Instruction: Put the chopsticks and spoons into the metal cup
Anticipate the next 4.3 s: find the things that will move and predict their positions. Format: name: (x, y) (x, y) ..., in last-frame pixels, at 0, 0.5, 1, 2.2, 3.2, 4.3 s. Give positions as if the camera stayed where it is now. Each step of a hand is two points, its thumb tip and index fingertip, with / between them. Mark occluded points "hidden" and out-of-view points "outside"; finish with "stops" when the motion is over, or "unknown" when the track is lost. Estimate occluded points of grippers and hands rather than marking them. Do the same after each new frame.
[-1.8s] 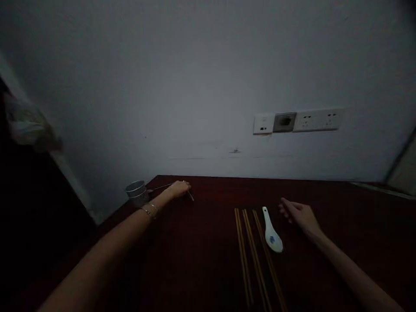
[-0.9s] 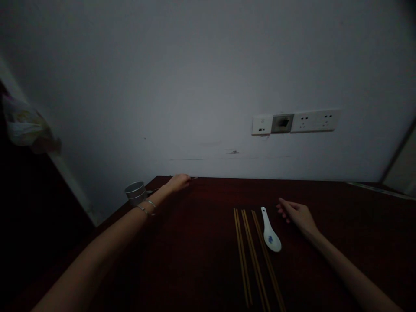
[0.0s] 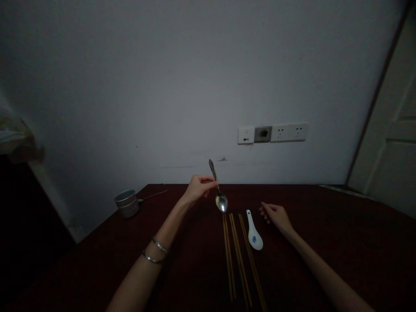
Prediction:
short metal spoon: (218, 186) (226, 206) (240, 216) (269, 225) (265, 229) (267, 233)
left hand: (219, 183)/(217, 185) (229, 200)/(227, 202) (244, 214)/(241, 215) (210, 200)/(211, 206) (211, 203)/(212, 209) (211, 204)/(212, 210)
right hand: (261, 203)/(261, 211) (260, 199)/(259, 196) (243, 190)/(241, 186) (263, 200)/(263, 201) (260, 205)/(260, 206) (259, 213)/(260, 212)

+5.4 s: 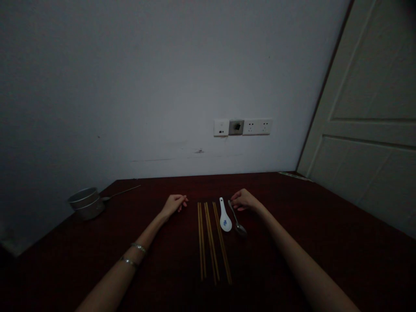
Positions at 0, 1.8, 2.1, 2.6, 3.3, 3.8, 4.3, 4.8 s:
long thin-handled metal spoon: (120, 192) (121, 192) (122, 191) (124, 190) (145, 166) (180, 163) (200, 178) (212, 189)
left hand: (187, 196)/(187, 202) (128, 190)/(129, 192) (126, 191)/(127, 193) (127, 191)/(128, 195) (149, 168)/(150, 167) (184, 160)/(183, 159) (205, 176)/(203, 174) (217, 185)/(215, 183)

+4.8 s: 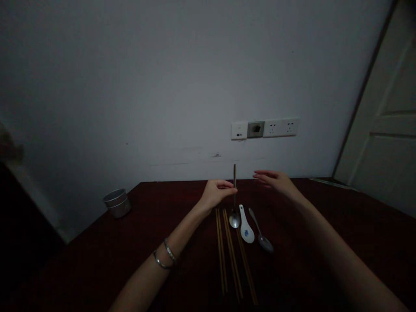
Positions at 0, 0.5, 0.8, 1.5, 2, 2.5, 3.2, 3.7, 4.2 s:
long thin-handled metal spoon: (235, 197) (246, 204) (251, 211) (279, 216) (277, 223) (276, 229) (278, 238) stops
left hand: (238, 191)/(235, 189) (249, 200)/(246, 197) (254, 201)/(251, 196) (198, 188)/(202, 191) (199, 190)/(202, 192) stops
right hand: (258, 177)/(255, 174) (247, 175)/(243, 171) (250, 174)/(247, 170) (268, 185)/(267, 184) (264, 195)/(263, 194) (261, 200)/(262, 199) (265, 210)/(265, 210) (265, 212)/(263, 211) (279, 198)/(278, 198)

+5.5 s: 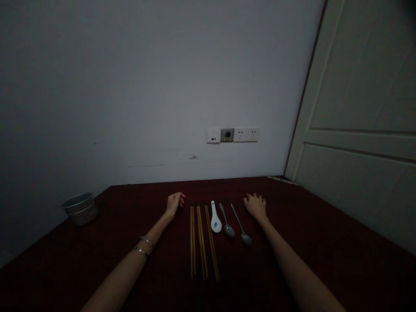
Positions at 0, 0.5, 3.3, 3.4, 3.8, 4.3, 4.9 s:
metal cup: (81, 209) (81, 209) hidden (80, 210) (81, 210) (149, 183) (201, 183)

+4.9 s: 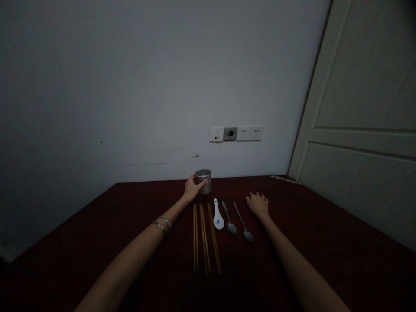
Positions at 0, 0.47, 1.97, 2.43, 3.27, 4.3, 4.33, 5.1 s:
metal cup: (203, 181) (207, 182) (208, 186) stops
left hand: (206, 181)/(201, 176) (210, 181)/(204, 177) (210, 190)/(201, 180) (187, 187)/(186, 187) (185, 196)/(187, 197) (190, 204)/(189, 206) (191, 206)/(189, 208) (201, 217)/(196, 215)
right hand: (248, 197)/(250, 196) (248, 197)/(250, 196) (248, 197)/(251, 196) (248, 197)/(250, 196) (241, 210)/(240, 203) stops

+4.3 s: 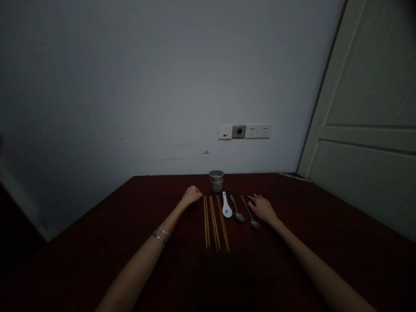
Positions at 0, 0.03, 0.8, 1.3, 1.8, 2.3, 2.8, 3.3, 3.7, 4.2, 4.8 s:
pair of wooden chopsticks: (207, 222) (207, 222) (207, 222) (207, 222) (209, 212) (210, 180) (213, 179) (215, 178) stops
left hand: (200, 195)/(200, 196) (201, 196)/(200, 198) (210, 207)/(206, 205) (212, 208)/(207, 206) (213, 196)/(209, 197) (212, 167)/(209, 170) (214, 167)/(212, 170) (217, 168)/(214, 171) (219, 169)/(216, 171) (218, 162)/(218, 161) (219, 164)/(220, 163)

